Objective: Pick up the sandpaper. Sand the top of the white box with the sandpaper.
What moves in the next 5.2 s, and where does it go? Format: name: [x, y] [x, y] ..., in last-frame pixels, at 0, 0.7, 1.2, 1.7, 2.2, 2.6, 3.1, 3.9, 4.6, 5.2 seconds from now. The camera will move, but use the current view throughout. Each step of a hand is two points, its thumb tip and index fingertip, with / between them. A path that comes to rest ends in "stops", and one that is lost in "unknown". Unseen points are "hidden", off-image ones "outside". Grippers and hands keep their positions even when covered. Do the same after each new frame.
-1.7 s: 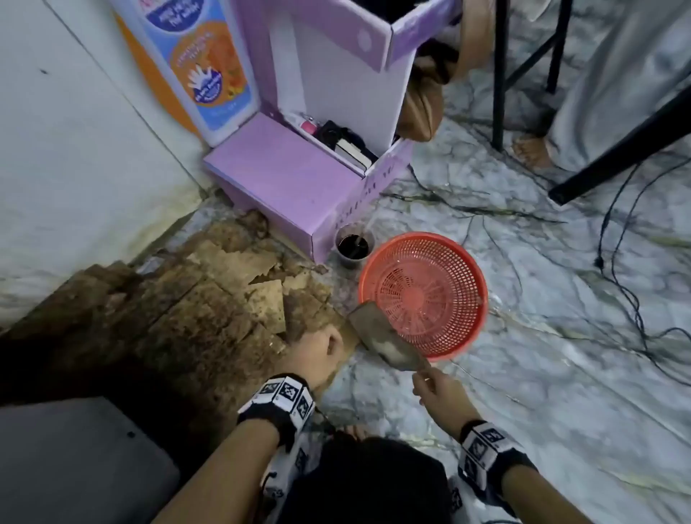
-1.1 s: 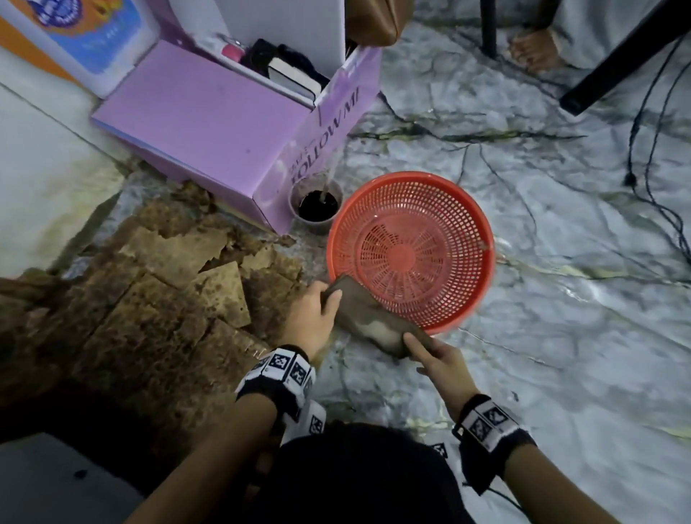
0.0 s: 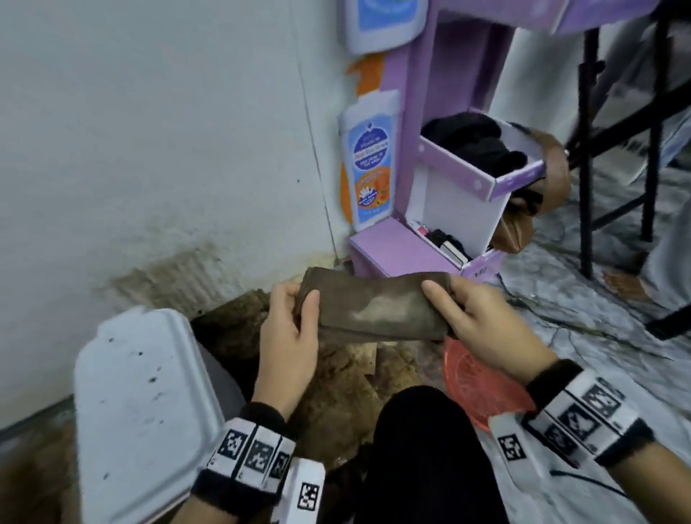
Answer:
folded brown sandpaper: [374, 306] [105, 434] [153, 429] [148, 426] [148, 416] [151, 385] [158, 419] [157, 369] [159, 362] [167, 405]
left hand: [312, 292]/[310, 295] [0, 455]/outside [91, 393]/[99, 387] [121, 389]/[123, 355] [135, 485]/[59, 438] [139, 490]/[72, 436] [146, 487]/[78, 434] stops
right hand: [427, 284]/[423, 301] [162, 387]/[191, 399] [189, 449]/[197, 451] [146, 470]/[161, 417] [142, 441]/[144, 391] [134, 403]/[144, 356] [149, 446]/[150, 391] [148, 385]/[144, 347] [148, 377]/[145, 340] [159, 426]/[153, 381]

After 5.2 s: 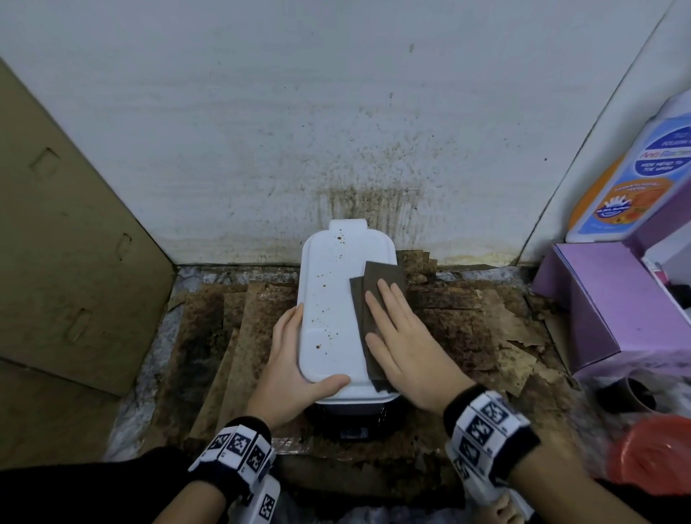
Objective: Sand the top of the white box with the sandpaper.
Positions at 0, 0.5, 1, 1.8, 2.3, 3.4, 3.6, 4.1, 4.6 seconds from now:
folded brown sandpaper: [379, 319] [375, 312] [373, 275] [371, 285] [372, 256] [375, 284] [373, 263] [381, 337] [375, 300]
right hand: [370, 333]/[372, 291] [365, 323]/[367, 283] [367, 284]/[371, 249] [362, 294]/[365, 259] [362, 260]/[367, 241] [363, 290]/[368, 254] [366, 267]/[368, 235] [371, 356]/[378, 310] [366, 301]/[373, 264]

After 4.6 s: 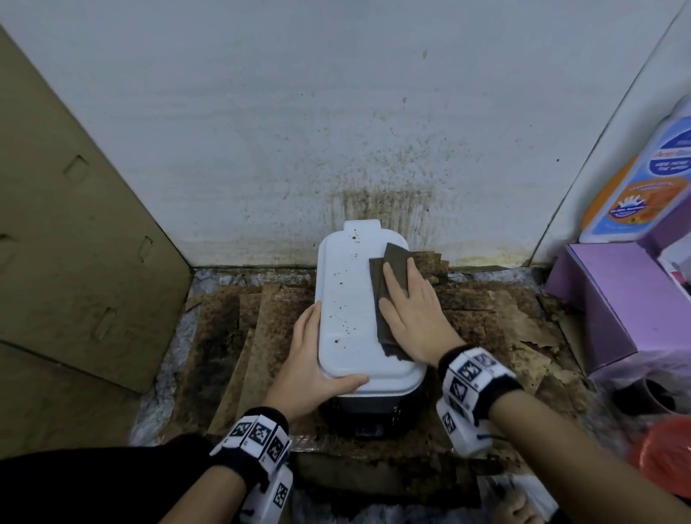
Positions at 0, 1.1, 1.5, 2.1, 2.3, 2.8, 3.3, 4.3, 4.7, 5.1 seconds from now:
folded brown sandpaper: [392, 298] [378, 319] [344, 318] [346, 317] [346, 317] [343, 302] [344, 255] [342, 269] [342, 258] [339, 315]
left hand: [367, 377]/[323, 302] [359, 391]/[323, 301] [358, 391]/[312, 300] [376, 324]/[365, 284] [374, 328]/[362, 286] [365, 308]/[355, 272] [356, 257]/[345, 264] [353, 266]/[349, 252] [357, 257]/[348, 255] [363, 323]/[350, 288]
right hand: [383, 299]/[390, 264] [358, 328]/[368, 289] [322, 325]/[334, 289] [396, 326]/[412, 292] stops

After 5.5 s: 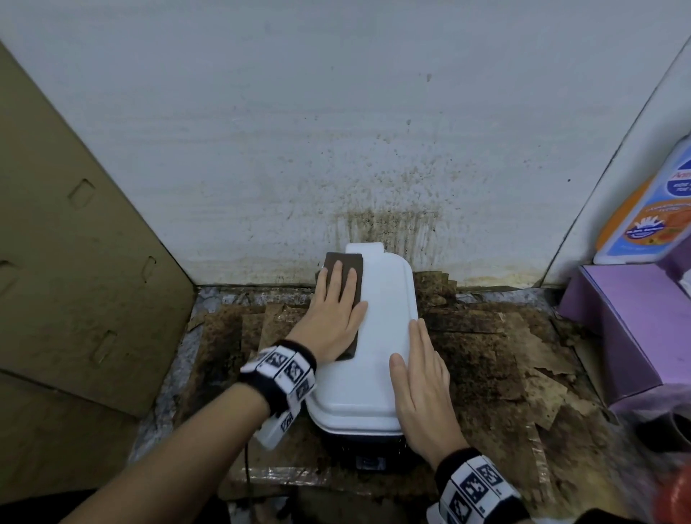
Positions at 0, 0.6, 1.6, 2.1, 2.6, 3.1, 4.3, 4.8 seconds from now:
folded brown sandpaper: [341, 301] [342, 316] [341, 289] [334, 352] [336, 349] [341, 290] [336, 355] [337, 307]
left hand: [362, 299]/[351, 268] [356, 314]/[345, 286] [349, 291]/[342, 268] [358, 357]/[342, 318] [357, 352]/[342, 310] [358, 290]/[349, 282] [354, 355]/[345, 315] [354, 304]/[344, 274]

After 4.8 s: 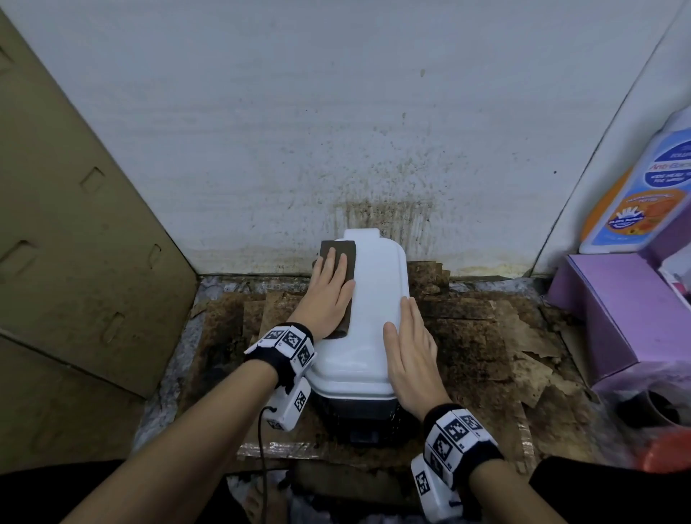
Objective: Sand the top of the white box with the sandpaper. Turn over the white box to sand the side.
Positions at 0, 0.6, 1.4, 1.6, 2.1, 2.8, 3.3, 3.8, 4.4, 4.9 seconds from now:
folded brown sandpaper: [335, 285] [331, 338] [372, 327] [381, 327] [379, 329] [398, 338] [391, 336] [350, 329] [347, 322] [339, 328]
white lidded plastic box: [358, 324] [358, 324] [358, 324] [358, 324] [358, 324] [358, 324] [350, 318] [329, 318] [326, 322] [323, 322]
left hand: [351, 282]/[342, 256] [346, 339]/[336, 302] [403, 342]/[384, 313] [409, 335]/[391, 302] [329, 322]/[335, 299] [341, 332]/[334, 302] [342, 319]/[326, 295] [338, 319]/[335, 283] [323, 306]/[305, 270] [311, 303]/[300, 271]
right hand: [390, 331]/[398, 301] [390, 330]/[402, 299] [419, 313]/[413, 297] [427, 309]/[413, 296] [365, 327]/[370, 300] [402, 332]/[413, 303] [391, 323]/[404, 298] [355, 323]/[364, 297] [341, 328]/[347, 303] [334, 338]/[340, 310]

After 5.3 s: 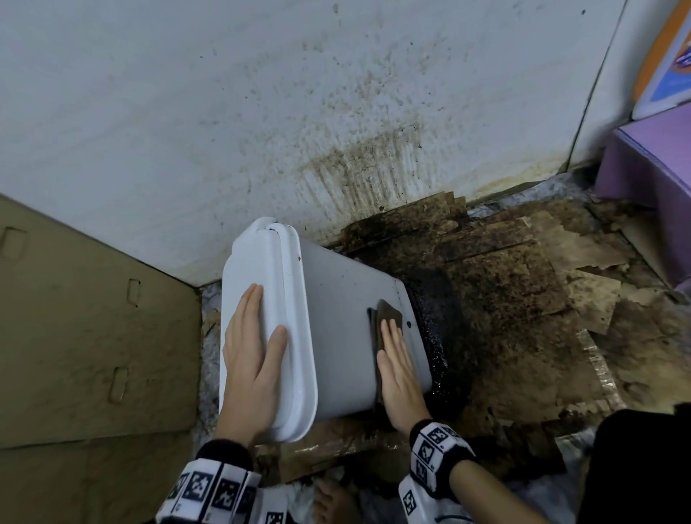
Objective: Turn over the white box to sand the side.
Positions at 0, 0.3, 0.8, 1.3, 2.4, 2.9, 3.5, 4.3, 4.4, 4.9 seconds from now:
folded brown sandpaper: [387, 344] [345, 344] [390, 345] [401, 355] [395, 353] [315, 318] [349, 293] [354, 300] [332, 301] [382, 300]
white lidded plastic box: [318, 331] [316, 329] [313, 328] [313, 330] [307, 330] [301, 330] [302, 328] [310, 325] [307, 326] [304, 328]
left hand: [279, 330]/[258, 290] [278, 329]/[258, 289] [274, 330]/[255, 290] [274, 330]/[255, 290] [269, 330]/[249, 291] [269, 329]/[249, 290] [262, 332]/[244, 293] [276, 327]/[257, 287] [270, 329]/[252, 289] [265, 331]/[249, 291]
right hand: [384, 352]/[386, 321] [345, 351]/[341, 316] [390, 354]/[390, 326] [396, 353]/[400, 330] [391, 351]/[392, 326] [307, 333]/[304, 295] [345, 293]/[346, 266] [346, 298]/[349, 272] [326, 303]/[327, 274] [373, 299]/[377, 281]

